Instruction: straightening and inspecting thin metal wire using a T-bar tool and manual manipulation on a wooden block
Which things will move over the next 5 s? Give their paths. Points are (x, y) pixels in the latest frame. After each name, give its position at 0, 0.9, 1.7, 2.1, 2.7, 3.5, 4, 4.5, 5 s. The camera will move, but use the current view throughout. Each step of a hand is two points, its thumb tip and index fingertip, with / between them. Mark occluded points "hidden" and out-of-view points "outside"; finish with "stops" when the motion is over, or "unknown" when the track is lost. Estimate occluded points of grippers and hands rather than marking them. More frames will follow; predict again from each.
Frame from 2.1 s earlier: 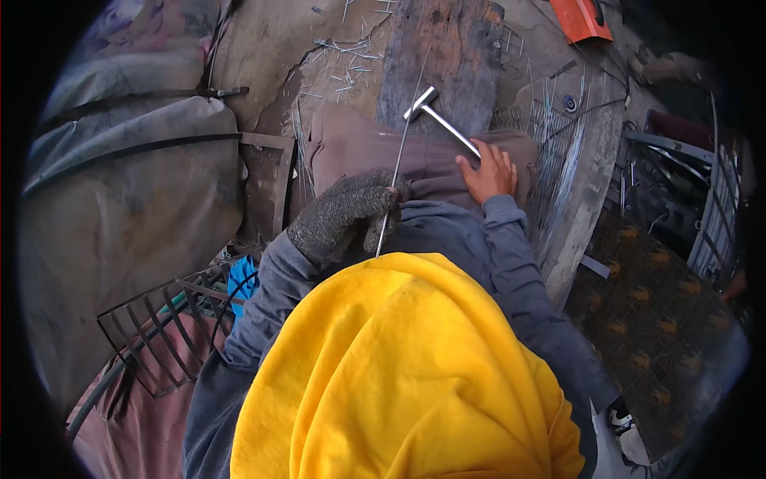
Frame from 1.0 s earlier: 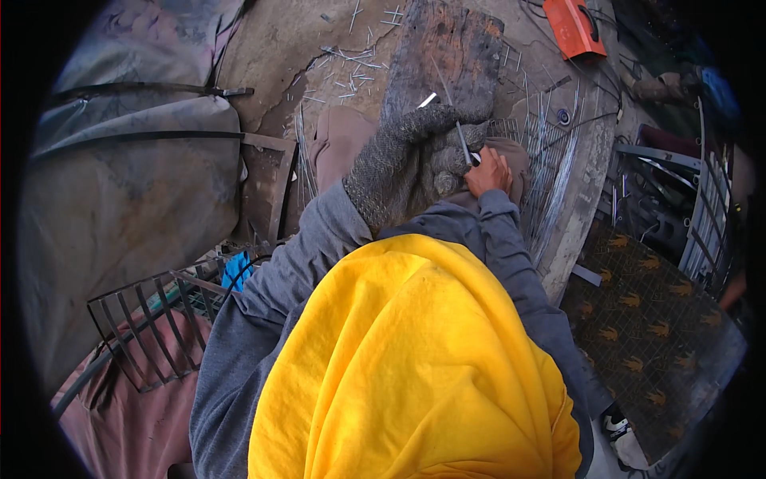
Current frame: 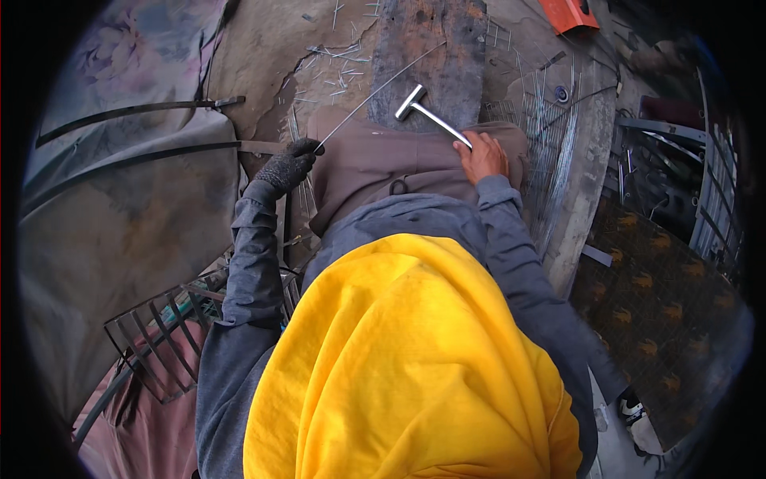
thin metal wire: (375, 92) (401, 93) (402, 95) (409, 94) (401, 96) (390, 103) (388, 103) (383, 89) (435, 85)
steel T-shaped hammer: (439, 121) (488, 75) (471, 88) (492, 82) (486, 84) (476, 89) (465, 90) (474, 104) (480, 125)
left hand: (316, 156)/(325, 150) (326, 131)/(327, 132) (331, 128)/(329, 127) (329, 127)/(326, 129) (323, 131)/(323, 132) (312, 139)/(314, 139) (316, 138)/(316, 138) (313, 135)/(320, 138) (408, 84)/(444, 85)
right hand: (457, 143)/(466, 135) (491, 112)/(489, 123) (483, 113)/(488, 132) (495, 114)/(497, 130) (488, 113)/(493, 133) (483, 115)/(491, 133) (471, 116)/(479, 135) (480, 133)/(488, 153) (483, 141)/(491, 160)

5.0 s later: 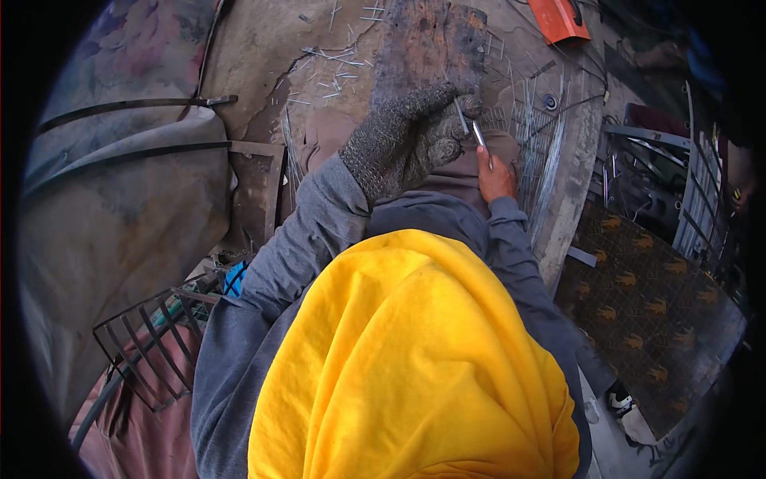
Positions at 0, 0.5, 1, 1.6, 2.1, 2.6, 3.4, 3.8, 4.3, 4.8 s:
thin metal wire: (454, 98) (432, 78) (430, 89) (396, 98) (395, 97) (397, 98) (394, 98) (396, 98) (408, 94) (424, 93)
steel T-shaped hammer: (478, 133) (474, 124) (473, 122) (474, 121) (495, 78) (468, 97) (479, 93) (475, 87) (456, 101) (474, 102)
left hand: (430, 95)/(462, 98) (408, 74)/(440, 77) (411, 98)/(440, 106) (323, 133)/(320, 130) (317, 132)/(319, 134) (320, 132)/(320, 134) (319, 134)/(319, 133) (325, 129)/(323, 130) (333, 122)/(334, 123) (355, 115)/(357, 116)
right hand: (481, 149)/(486, 167) (480, 146)/(485, 163) (480, 144)/(485, 162) (482, 145)/(485, 165) (496, 112)/(495, 129) (476, 114)/(482, 133) (482, 121)/(486, 139) (476, 120)/(476, 135) (465, 124)/(474, 144) (480, 124)/(485, 141)

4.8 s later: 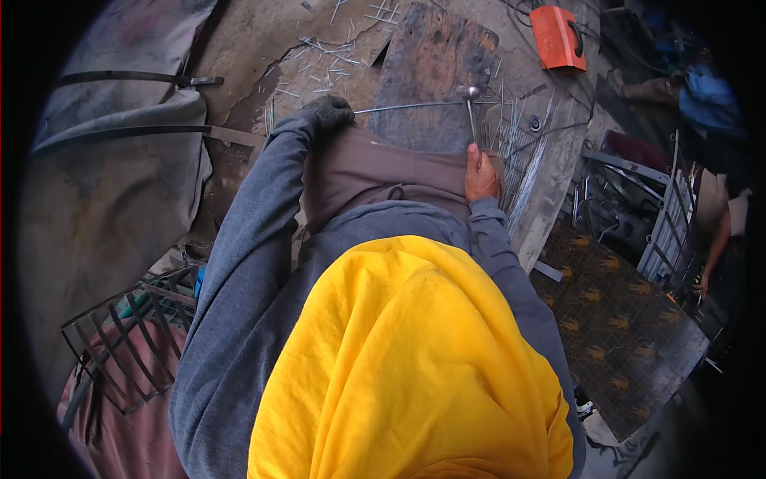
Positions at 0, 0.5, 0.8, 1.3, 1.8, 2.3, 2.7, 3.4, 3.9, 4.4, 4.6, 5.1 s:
thin metal wire: (421, 104) (419, 103) (419, 105) (425, 105) (426, 105) (427, 103) (442, 100) (437, 95) (431, 96) (426, 100) (428, 101) (420, 102)
steel T-shaped hammer: (473, 122) (467, 114) (452, 121) (456, 119) (458, 116) (449, 121) (440, 122) (450, 109) (445, 117) (464, 111) (471, 106) (453, 116)
left hand: (349, 118)/(349, 118) (351, 116)/(350, 117) (351, 115)/(349, 115) (359, 115)/(355, 112) (360, 115)/(356, 113) (371, 113)/(363, 110) (379, 113)/(364, 110) (378, 110)/(370, 109) (378, 108)/(371, 108) (362, 111)/(352, 108) (361, 111)/(352, 108) (353, 113)/(345, 109)
right hand: (477, 145)/(476, 160) (469, 143)/(468, 160) (457, 146)/(461, 163) (458, 146)/(460, 159) (460, 145)/(463, 164) (455, 146)/(460, 163) (445, 148)/(453, 165) (453, 139)/(456, 154) (451, 139)/(457, 158) (466, 139)/(467, 158) (468, 138)/(467, 154) (456, 142)/(462, 162)

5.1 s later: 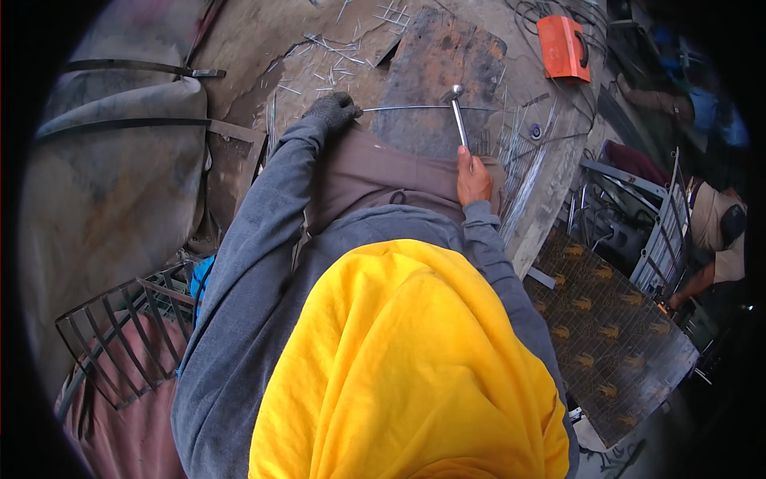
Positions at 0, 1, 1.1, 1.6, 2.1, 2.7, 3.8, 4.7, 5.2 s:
thin metal wire: (427, 107) (418, 104) (422, 104) (428, 118) (509, 139) (521, 157) (506, 143) (437, 100) (435, 108)
steel T-shaped hammer: (460, 123) (458, 119) (452, 127) (446, 150) (443, 139) (446, 138) (457, 159) (454, 139) (462, 141)
left hand: (360, 114)/(351, 108) (333, 112)/(324, 109) (335, 112)/(326, 109) (347, 138)/(343, 141) (477, 158)/(477, 168) (502, 168)/(508, 180) (497, 136)/(515, 148) (389, 140)/(388, 145) (356, 115)/(355, 113)
right hand: (461, 149)/(465, 169) (456, 148)/(460, 166) (458, 153)/(461, 170) (453, 177)/(452, 187) (448, 162)/(445, 174) (451, 161)/(449, 171) (458, 167)/(459, 181) (461, 165)/(460, 180) (468, 170)/(466, 185)

